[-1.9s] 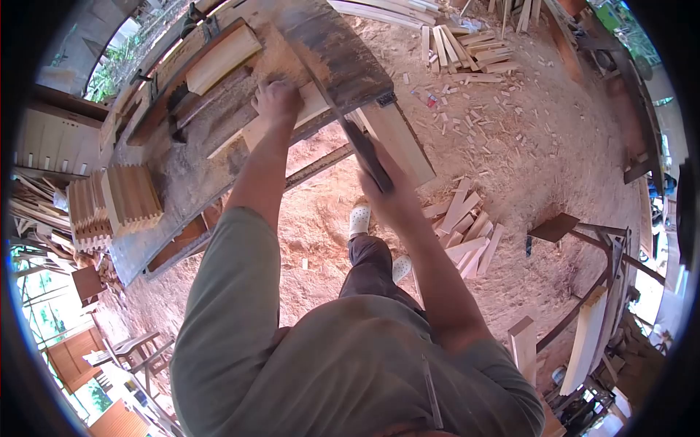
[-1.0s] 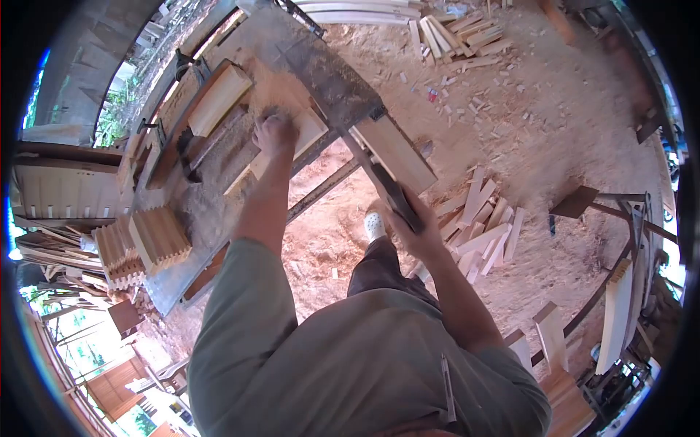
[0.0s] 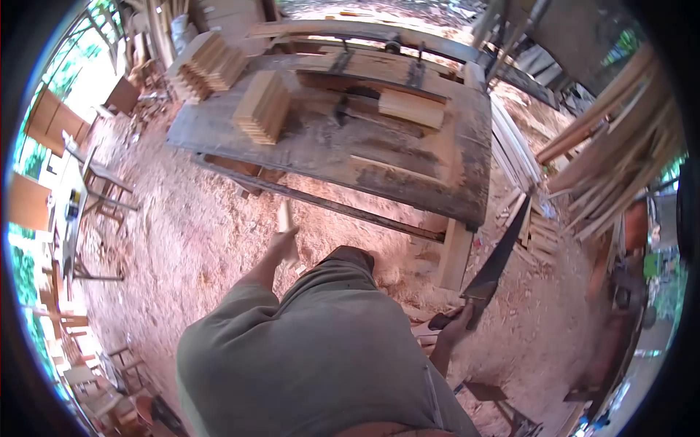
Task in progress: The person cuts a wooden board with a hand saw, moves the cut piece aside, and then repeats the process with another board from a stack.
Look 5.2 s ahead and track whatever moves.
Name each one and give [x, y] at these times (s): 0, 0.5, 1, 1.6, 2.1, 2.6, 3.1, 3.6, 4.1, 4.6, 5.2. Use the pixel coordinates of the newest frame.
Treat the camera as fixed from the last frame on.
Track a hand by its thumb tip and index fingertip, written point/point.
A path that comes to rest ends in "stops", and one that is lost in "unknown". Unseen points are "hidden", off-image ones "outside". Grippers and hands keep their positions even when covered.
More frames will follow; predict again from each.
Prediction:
hand saw: [494, 265] [481, 217] [441, 191] [439, 287] [451, 360] [462, 373] [489, 274] [456, 238] [446, 245] [445, 240] [447, 246]
short wooden board: [287, 222] [221, 162] [254, 93] hidden hidden hidden [250, 92] stops
short wooden board: [412, 106] [412, 106] [412, 106] [412, 106] [414, 110] [424, 121] [417, 191] [421, 188] stops
left hand: [296, 226]/[293, 239] [232, 153]/[236, 169] [265, 98]/[253, 101] [381, 94]/[376, 99] [405, 104]/[390, 99] [430, 135]/[429, 125] [400, 202]/[395, 196] [436, 178]/[424, 181] [449, 182]/[424, 175] stops
right hand: [469, 306]/[464, 307] [459, 260]/[456, 260] [409, 238]/[407, 239] [390, 304]/[403, 311] [380, 362]/[394, 377] [436, 388]/[456, 391] [451, 331]/[469, 326] [437, 307]/[452, 297] [428, 300]/[449, 287] [427, 294]/[447, 281] [432, 298]/[450, 286]

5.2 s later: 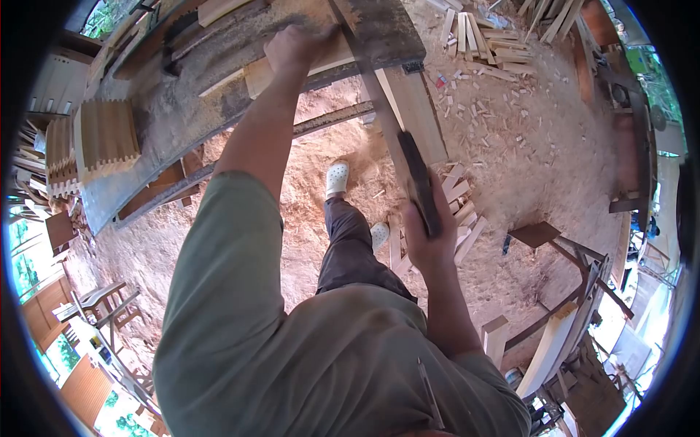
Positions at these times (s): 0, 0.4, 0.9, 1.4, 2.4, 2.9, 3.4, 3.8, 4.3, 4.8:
hand saw: [385, 115] [366, 68] [363, 57] [359, 53] [391, 121] [373, 83] [358, 51] [390, 124] [398, 166] [390, 150]
left hand: [340, 29]/[302, 46] [313, 16]/[300, 31] [306, 20]/[297, 28] [306, 22]/[295, 27] [311, 24]/[303, 27] [308, 27]/[300, 26] [305, 26]/[297, 29] stops
right hand: [409, 205]/[428, 171] [392, 159]/[409, 126] [387, 136]/[404, 106] [383, 132]/[396, 102] [415, 223]/[435, 191] [390, 163]/[412, 128] [379, 135]/[395, 101] [408, 220]/[426, 187] [419, 273]/[439, 238] [412, 258]/[429, 226]

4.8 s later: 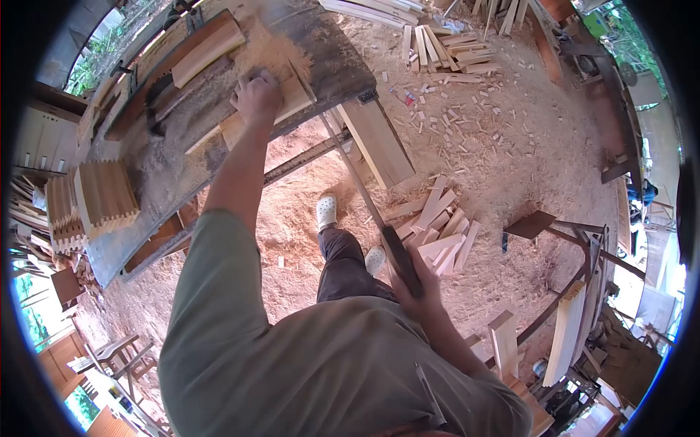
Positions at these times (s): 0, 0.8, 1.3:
hand saw: [355, 178] [375, 166] [424, 181]
short wooden board: [266, 113] [266, 111] [249, 140]
left hand: [264, 73]/[258, 83] [278, 105]/[264, 101] [234, 124]/[245, 140]
right hand: [392, 272]/[403, 239] [408, 266]/[418, 237] [431, 276]/[444, 249]

